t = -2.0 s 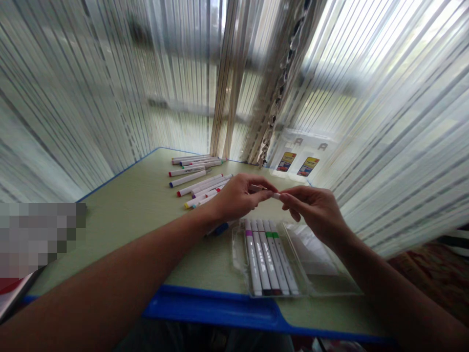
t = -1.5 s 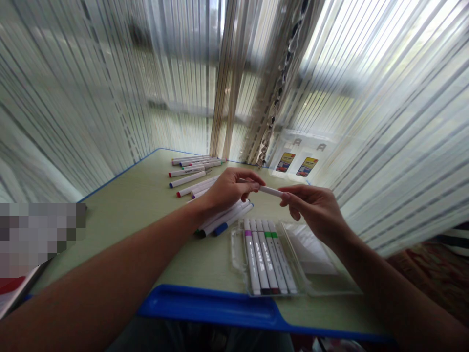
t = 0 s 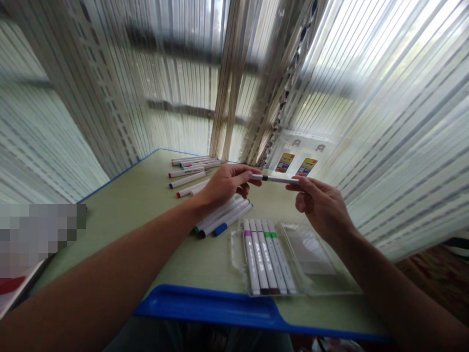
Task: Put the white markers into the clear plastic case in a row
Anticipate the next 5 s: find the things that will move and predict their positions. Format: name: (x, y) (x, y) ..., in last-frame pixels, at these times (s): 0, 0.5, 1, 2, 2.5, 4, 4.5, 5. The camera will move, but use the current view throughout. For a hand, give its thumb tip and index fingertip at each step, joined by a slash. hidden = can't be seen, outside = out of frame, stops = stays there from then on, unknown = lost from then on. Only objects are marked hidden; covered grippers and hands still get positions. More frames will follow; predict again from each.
white marker with black band: (276, 180) (275, 181) (272, 186) (270, 197) (268, 191) (265, 184) stops
left hand: (254, 175)/(262, 176) (253, 177)/(261, 178) (261, 185)/(262, 187) (278, 202)/(274, 201) (271, 190)/(268, 194) (250, 165)/(254, 175) (256, 164)/(259, 173) (270, 173)/(270, 177)
right hand: (298, 178)/(293, 181) (296, 180)/(293, 184) (288, 186)/(287, 189) (272, 204)/(276, 203) (282, 193)/(277, 193) (279, 196)/(279, 195) (271, 204)/(274, 202) (268, 209)/(269, 207)

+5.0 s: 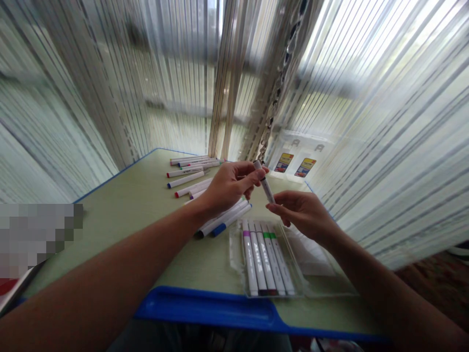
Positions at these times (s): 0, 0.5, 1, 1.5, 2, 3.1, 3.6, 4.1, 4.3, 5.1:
white marker with black band: (265, 184) (280, 195) (278, 206) (271, 196) (268, 185) (280, 201) (279, 212) (274, 209) (274, 196) (271, 197)
left hand: (269, 173)/(269, 177) (286, 206)/(293, 200) (289, 224)/(299, 216) (279, 205)/(286, 196) (267, 179)/(268, 174) (271, 206)/(273, 204) (274, 209)/(280, 211) (267, 202)/(272, 199) (264, 195)/(266, 192) (264, 198)/(266, 192)
right hand: (266, 209)/(268, 207) (268, 210)/(269, 209) (269, 211)/(269, 208) (270, 207)/(270, 203) (273, 201)/(274, 199) (280, 210)/(278, 197) (275, 223)/(274, 210) (275, 223)/(272, 214) (281, 209)/(280, 200) (273, 205)/(272, 208)

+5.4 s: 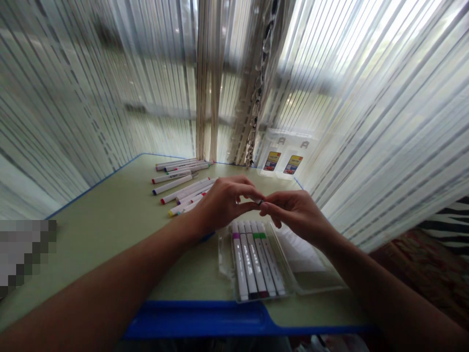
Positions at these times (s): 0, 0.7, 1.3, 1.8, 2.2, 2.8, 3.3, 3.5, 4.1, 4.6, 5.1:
white marker with black band: (262, 203) (285, 221) (278, 237) (277, 258) (277, 249) (275, 246) (275, 247) (275, 247) (275, 247) (278, 257) (278, 257)
left hand: (262, 207)/(265, 201) (261, 196)/(265, 193) (259, 194)/(264, 194) (294, 243)/(300, 240) (295, 309)/(297, 283) (294, 295)/(297, 290) (293, 295)/(296, 289) (292, 296)/(295, 291) (287, 296)/(294, 295) (280, 281)/(294, 278) (253, 250)/(261, 252)
right hand: (259, 209)/(258, 212) (264, 202)/(259, 190) (260, 209)/(259, 206) (264, 219)/(261, 219) (265, 223)/(258, 220) (265, 232)/(261, 222) (266, 232)/(262, 224) (266, 233)/(263, 224) (267, 232)/(263, 224) (270, 198)/(272, 206) (270, 198)/(273, 207)

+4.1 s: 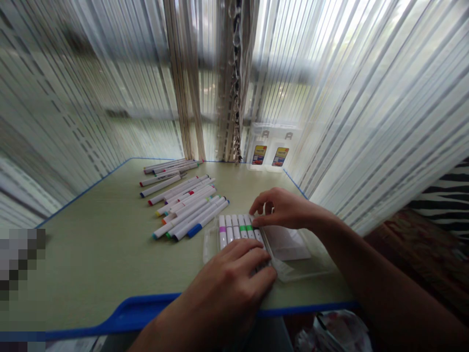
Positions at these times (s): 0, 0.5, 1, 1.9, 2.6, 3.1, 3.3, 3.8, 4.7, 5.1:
white marker with black band: (259, 238) (262, 249) stops
white marker with red band: (193, 193) (193, 193) (193, 193) (193, 193) (193, 193) (193, 193) (193, 193) (192, 191) (216, 168) (221, 177)
left hand: (267, 282)/(275, 281) (258, 268)/(271, 264) (232, 241)/(241, 243) (250, 210)/(255, 212) (171, 155)/(174, 160) (182, 188)/(185, 185) (182, 186)/(185, 183) (190, 195)/(187, 195) (199, 173)/(205, 183) (211, 177)/(216, 178)
right hand: (252, 225)/(250, 217) (254, 192)/(258, 199) (254, 191)/(258, 200) (262, 185)/(266, 195) (266, 182)/(270, 193) (266, 184)/(270, 195) (266, 185)/(269, 195) (264, 186)/(271, 197) (254, 156)/(257, 169) (231, 182)/(234, 194)

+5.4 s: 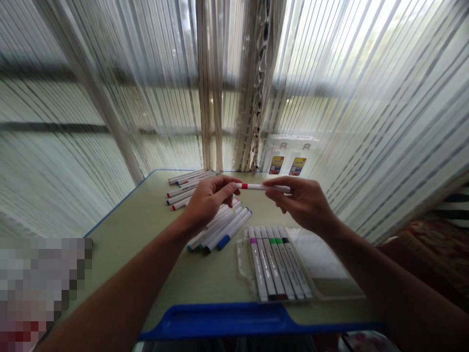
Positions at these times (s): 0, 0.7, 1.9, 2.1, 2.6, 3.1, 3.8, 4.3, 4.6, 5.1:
left hand: (240, 186)/(244, 186) (241, 186)/(242, 184) (248, 193)/(253, 192) (246, 188)/(250, 190) (252, 193)/(252, 191) (243, 182)/(249, 187) (248, 191)/(247, 190) (252, 194)/(251, 191) (254, 197)/(250, 195) (254, 197)/(253, 195)
right hand: (265, 193)/(262, 189) (266, 192)/(265, 184) (276, 183)/(277, 182) (276, 182)/(276, 182) (274, 183)/(275, 182) (274, 182)/(275, 183) (272, 185)/(272, 187) (271, 188)/(269, 189) (269, 190)/(267, 191) (265, 196)/(263, 196)

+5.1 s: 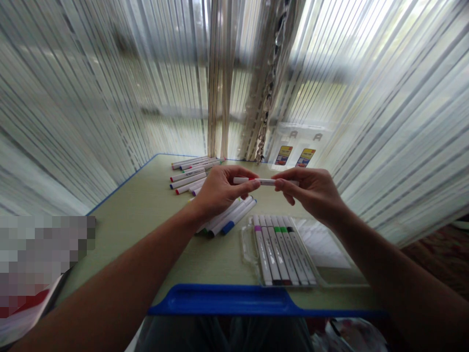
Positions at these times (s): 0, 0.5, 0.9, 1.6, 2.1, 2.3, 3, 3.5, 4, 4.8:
white marker with red band: (266, 182) (267, 182) (265, 185) (268, 191) (267, 189) (266, 184) (264, 174) (268, 167) (270, 168) (267, 184)
left hand: (262, 184)/(260, 181) (263, 182)/(264, 182) (267, 188)/(263, 189) (273, 196)/(272, 193) (269, 193)/(269, 191) (264, 185)/(263, 184) (252, 171)/(252, 176) (248, 165)/(253, 166) (249, 169)/(255, 168) (267, 188)/(266, 189)
right hand: (274, 183)/(271, 183) (274, 182)/(271, 184) (271, 188)/(269, 188) (265, 196)/(271, 194) (267, 194)/(270, 193) (271, 187)/(268, 186) (283, 173)/(276, 172) (291, 162)/(285, 166) (293, 161)/(287, 167) (272, 186)/(271, 185)

